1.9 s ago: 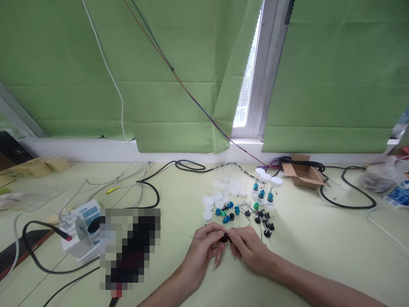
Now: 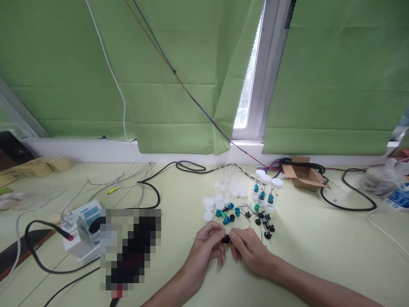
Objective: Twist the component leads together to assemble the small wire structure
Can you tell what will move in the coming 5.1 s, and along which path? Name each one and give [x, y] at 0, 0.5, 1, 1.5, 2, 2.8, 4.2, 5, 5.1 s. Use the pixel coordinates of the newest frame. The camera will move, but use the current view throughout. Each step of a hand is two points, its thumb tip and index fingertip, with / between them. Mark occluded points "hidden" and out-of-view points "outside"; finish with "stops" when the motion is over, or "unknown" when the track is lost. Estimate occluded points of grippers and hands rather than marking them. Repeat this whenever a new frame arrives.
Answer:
left hand: [224, 230]/[224, 234] [227, 231]/[226, 244] [230, 234]/[227, 250] [229, 235]/[226, 250] [228, 233]/[224, 248] stops

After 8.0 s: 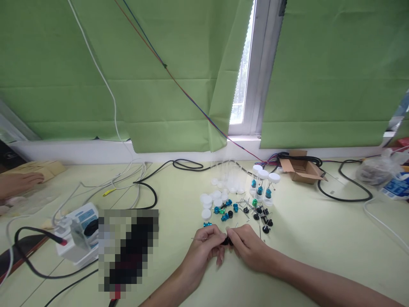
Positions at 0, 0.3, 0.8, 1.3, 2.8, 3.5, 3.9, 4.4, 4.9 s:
black component assembly with wire leads: [227, 241] [227, 241] [222, 236] [223, 239] [226, 241] [227, 238] [223, 235] [224, 237] [222, 233]
left hand: [226, 234]/[221, 245] [226, 234]/[221, 245] [222, 229]/[218, 241] [223, 232]/[219, 243] [225, 233]/[221, 245] [225, 230]/[222, 244] [222, 227]/[218, 240] [222, 226]/[219, 250] [218, 224]/[215, 243]
right hand: [226, 230]/[238, 251] [227, 229]/[238, 254] [226, 235]/[228, 242] [227, 230]/[237, 253] [229, 231]/[238, 251] [230, 229]/[234, 246] [228, 237]/[227, 239] [228, 229]/[234, 247] [227, 237]/[225, 235]

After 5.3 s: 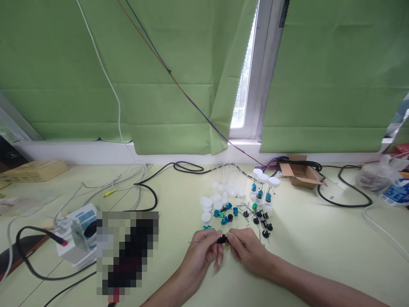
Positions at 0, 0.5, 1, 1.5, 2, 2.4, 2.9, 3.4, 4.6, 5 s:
right hand: [228, 234]/[237, 255] [227, 239]/[228, 248] [227, 239]/[231, 253] [226, 243]/[223, 237] [227, 234]/[236, 257] [225, 246]/[223, 243] [226, 235]/[238, 257] [225, 247]/[224, 245] [226, 244]/[224, 247] [227, 238]/[229, 253]

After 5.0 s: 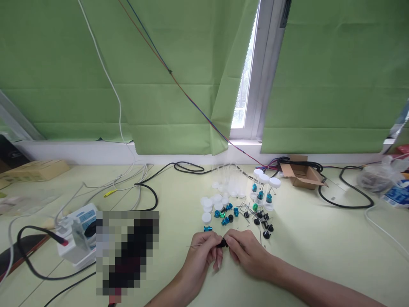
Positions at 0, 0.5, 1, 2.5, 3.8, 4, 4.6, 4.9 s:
right hand: [227, 238]/[230, 254] [225, 246]/[232, 256] [225, 249]/[222, 240] [226, 240]/[229, 256] [226, 239]/[235, 260] [225, 242]/[227, 254] [225, 244]/[228, 257] [225, 241]/[228, 256]

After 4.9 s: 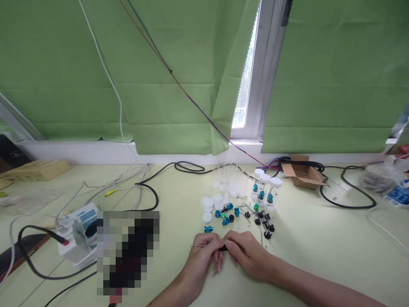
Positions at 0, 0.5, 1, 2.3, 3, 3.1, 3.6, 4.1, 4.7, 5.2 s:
right hand: [226, 241]/[229, 256] [226, 241]/[224, 250] [226, 241]/[231, 258] stops

